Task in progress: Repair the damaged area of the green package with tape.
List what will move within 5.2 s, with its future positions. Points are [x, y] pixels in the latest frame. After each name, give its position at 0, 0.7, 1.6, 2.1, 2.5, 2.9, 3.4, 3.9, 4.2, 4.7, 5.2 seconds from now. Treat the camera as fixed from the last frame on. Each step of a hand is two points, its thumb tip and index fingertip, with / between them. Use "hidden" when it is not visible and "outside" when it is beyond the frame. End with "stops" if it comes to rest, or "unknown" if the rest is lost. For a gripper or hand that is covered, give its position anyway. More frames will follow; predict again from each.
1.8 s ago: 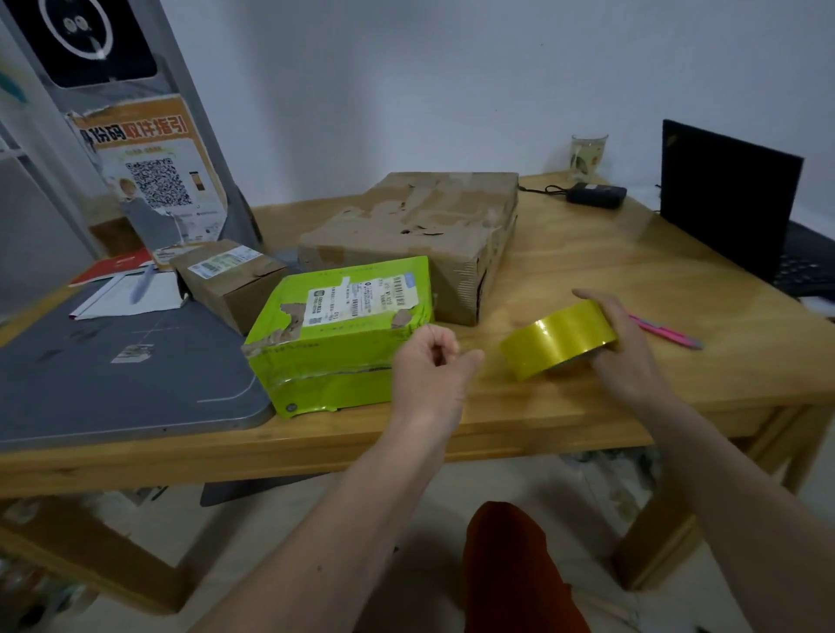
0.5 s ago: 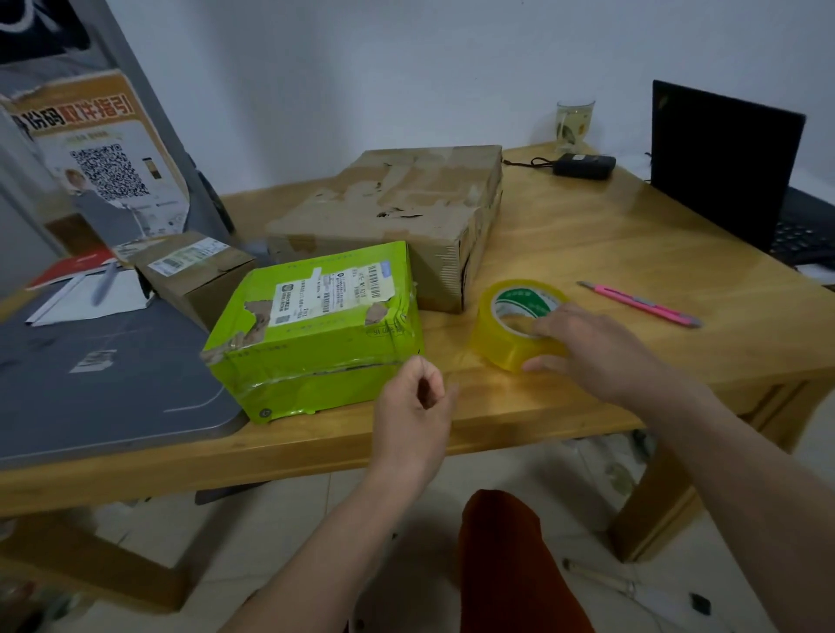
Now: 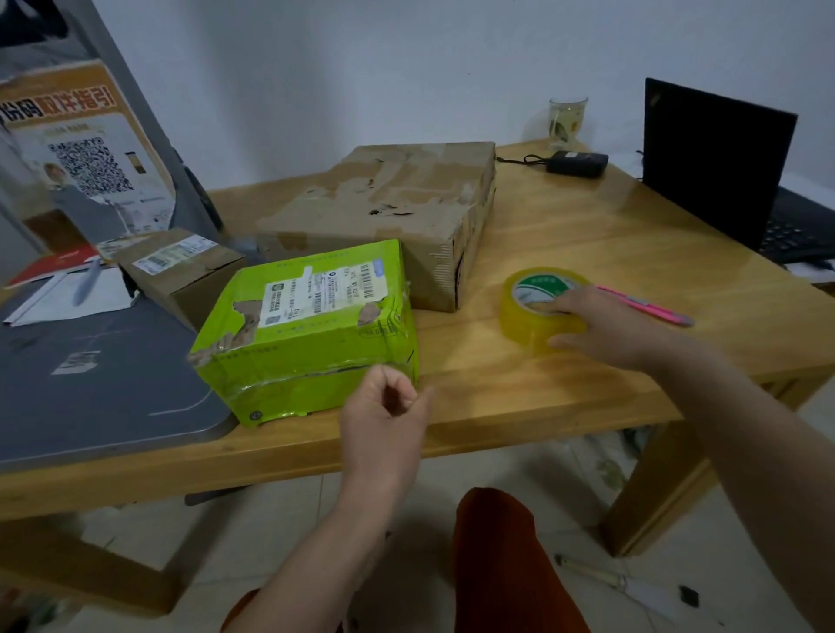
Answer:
yellowish packing tape roll: [545, 308] [537, 290] stops
pink utility knife: [645, 307] [608, 297] [516, 351] [487, 340] [506, 313] [525, 334] [584, 362] stops
long clear tape strip: hidden hidden hidden [451, 366] [450, 365] [449, 368] [445, 379] [417, 399] [408, 404] hidden hidden
left hand: [427, 391]/[411, 401] [412, 380]/[399, 389] [408, 378]/[399, 393] [423, 389]/[414, 403] [411, 391]/[402, 406] [409, 393]/[400, 406] [392, 397]/[386, 409] [372, 401]/[365, 416] [377, 402]/[369, 414] [418, 443]/[402, 448] [452, 461]/[427, 460]
right hand: [542, 339]/[536, 299] [625, 305]/[627, 298] [527, 353]/[514, 340] [502, 343]/[488, 327] [503, 315]/[505, 303] [525, 335]/[526, 329] [548, 353]/[538, 324] [492, 348]/[490, 346] [485, 351]/[481, 335] [414, 444]/[392, 402] [437, 434]/[408, 410]

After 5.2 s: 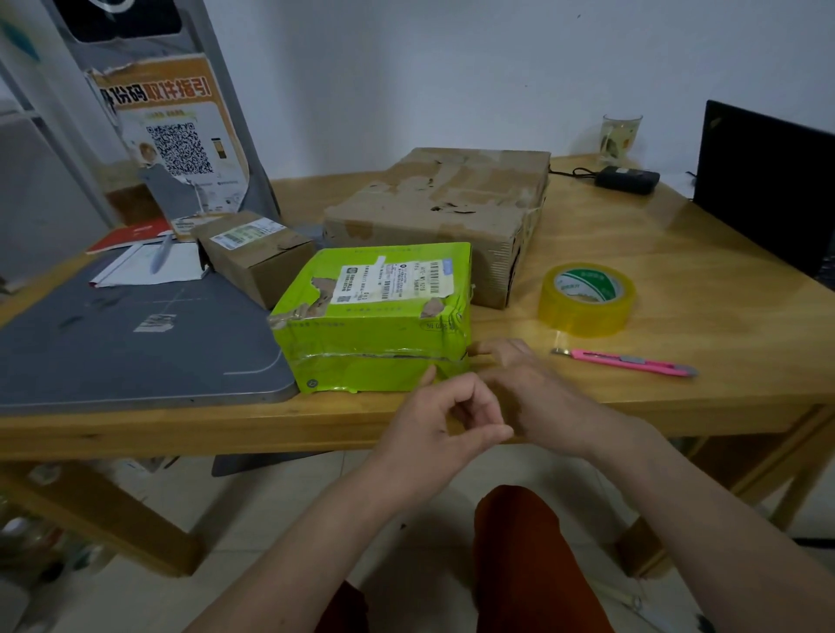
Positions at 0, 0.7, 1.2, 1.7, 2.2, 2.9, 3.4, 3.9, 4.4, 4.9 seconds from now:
long clear tape strip: hidden [463, 371] [365, 328] [301, 285] [306, 296] [298, 275] [310, 281] [314, 292] [318, 294] hidden
left hand: [517, 434]/[495, 429] [430, 347]/[416, 349] [293, 303]/[295, 316] [265, 315]/[270, 324] [299, 334]/[294, 341] [289, 303]/[275, 274] [292, 318]/[303, 309] [289, 326]/[305, 315] [288, 325]/[320, 299] [318, 364]/[324, 306]
right hand: [488, 417]/[462, 392] [499, 397]/[507, 388] [429, 311]/[414, 314] [320, 223]/[327, 243] [298, 239]/[313, 255] [282, 209]/[299, 226] [295, 231]/[311, 246] [293, 248]/[312, 247] [323, 243]/[333, 224] [307, 288]/[321, 266]

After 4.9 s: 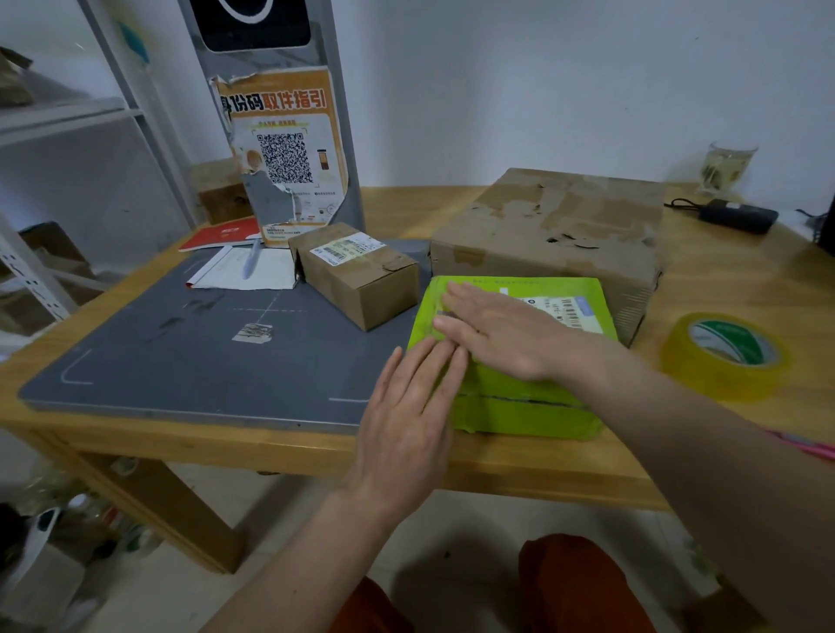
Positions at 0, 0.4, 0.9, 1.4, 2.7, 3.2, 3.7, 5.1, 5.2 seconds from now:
yellowish packing tape roll: [724, 354] [724, 354] [724, 354] [724, 354] [724, 354] [724, 354] [724, 354] [744, 350] [739, 351]
left hand: [438, 405]/[458, 346] [426, 416]/[450, 362] [438, 354]/[438, 336] [464, 323]/[466, 300] [485, 353]/[499, 300] [512, 400]/[528, 345] [702, 435]/[671, 381] [652, 390]/[657, 382] [633, 387]/[641, 380]
right hand: [437, 324]/[441, 297] [437, 365]/[428, 328] [471, 370]/[449, 356] [447, 369]/[451, 361] [501, 357]/[477, 338] [546, 386]/[504, 336] [730, 411]/[728, 379] [729, 374]/[719, 338] [736, 379]/[727, 341]

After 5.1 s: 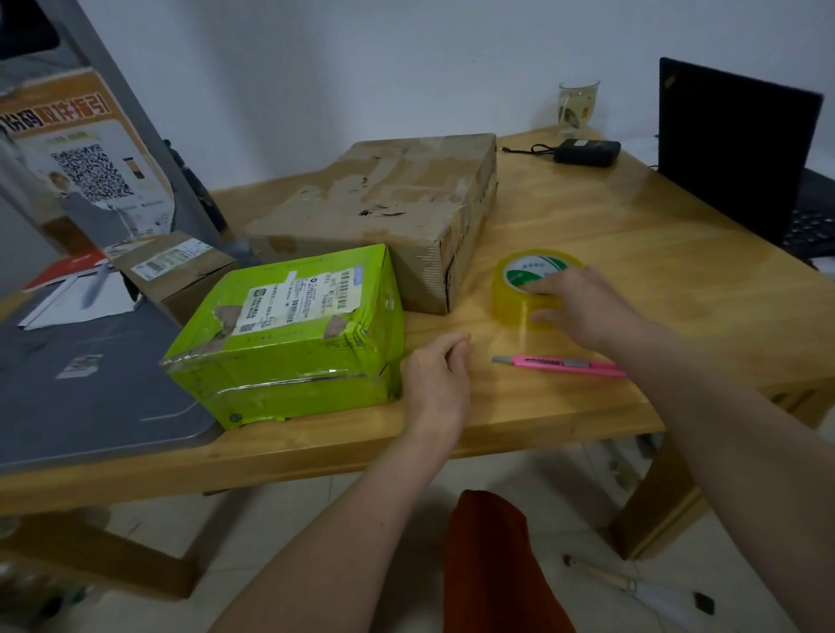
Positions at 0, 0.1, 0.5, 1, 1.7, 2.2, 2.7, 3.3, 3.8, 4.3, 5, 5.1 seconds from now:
pink utility knife: [564, 365] [564, 365] [533, 359] [492, 345] [524, 363] [516, 389] stops
short clear tape strip: hidden hidden hidden hidden [471, 345] [470, 353] [441, 378] [336, 366] [330, 326] [345, 324] [349, 320] [354, 320]
left hand: [456, 343]/[465, 334] [440, 344]/[452, 335] [433, 357]/[445, 335] [440, 350]/[451, 343] [441, 351]/[449, 344] [442, 353]/[452, 352] [418, 389]/[434, 378] [334, 405]/[303, 345] [320, 336]/[322, 344] [347, 334]/[353, 348] [341, 352]/[336, 317] [329, 353]/[335, 319]
right hand: [527, 313]/[521, 280] [532, 317]/[525, 282] [532, 356]/[543, 354] [496, 338]/[491, 337] [537, 357]/[536, 351] [519, 301]/[504, 280] [437, 310]/[422, 376] [324, 345]/[337, 358] [298, 294]/[310, 302] [321, 300]/[334, 303] [335, 302]/[328, 272] [340, 295]/[333, 268]

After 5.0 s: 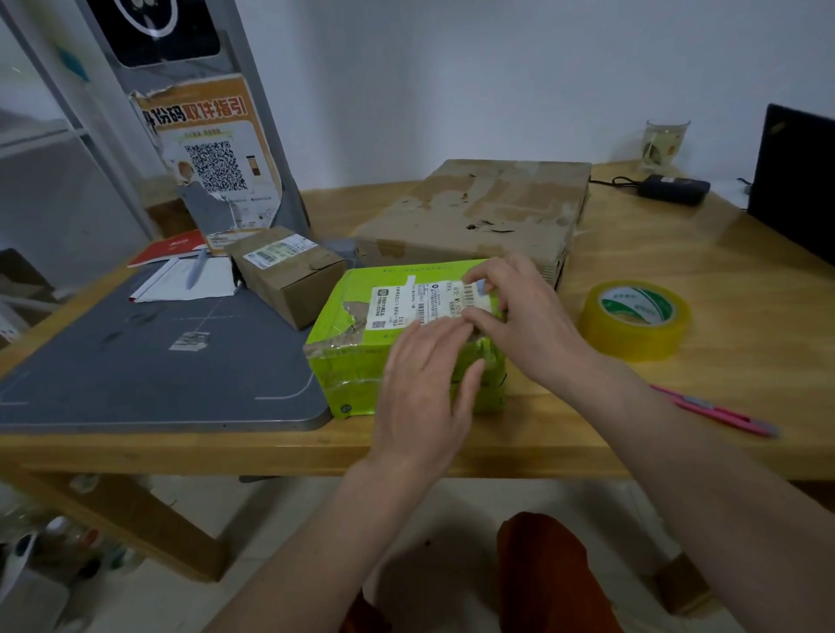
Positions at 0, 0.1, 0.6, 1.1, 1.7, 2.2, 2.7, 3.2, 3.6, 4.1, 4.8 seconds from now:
green cardboard package: [404, 337] [404, 337] [404, 337] [404, 337] [404, 337] [404, 337] [404, 337] [412, 334] [457, 312] [452, 339] [449, 361]
left hand: [480, 357]/[470, 324] [466, 357]/[467, 326] [486, 336]/[481, 319] [466, 355]/[468, 322] [457, 342]/[459, 326] [451, 346]/[451, 328] [398, 329]/[395, 306] [347, 315]/[348, 336] [358, 396]/[360, 330] [345, 302]/[359, 299] [396, 324]/[364, 286]
right hand: [467, 310]/[463, 280] [470, 303]/[466, 277] [476, 296]/[477, 290] [481, 354]/[483, 331] [458, 358]/[466, 334] [481, 361]/[475, 331] [527, 337]/[515, 326] [499, 356]/[478, 352] [604, 271]/[530, 283] [541, 330]/[528, 288] [540, 292]/[515, 292]

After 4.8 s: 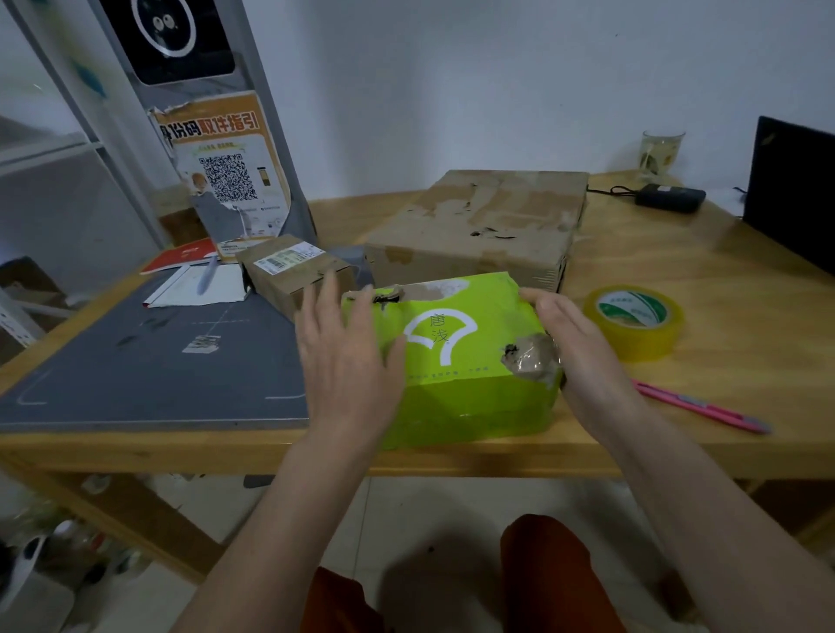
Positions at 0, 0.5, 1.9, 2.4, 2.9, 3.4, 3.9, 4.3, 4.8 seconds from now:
green cardboard package: [451, 359] [430, 365] stops
left hand: [400, 324]/[370, 289] [542, 374]/[528, 352] [493, 384]/[486, 387] [498, 376]/[494, 378] [498, 374]/[498, 377] [506, 355]/[488, 339] [500, 350]/[473, 314] [490, 340]/[469, 307] [487, 377]/[482, 352]
right hand: [537, 294]/[513, 294] [543, 324]/[514, 336] [504, 355]/[483, 365] [507, 353]/[515, 356] [504, 357]/[520, 353] [514, 350]/[502, 354] [498, 354]/[509, 358] [495, 350]/[499, 352] [494, 339]/[523, 338]

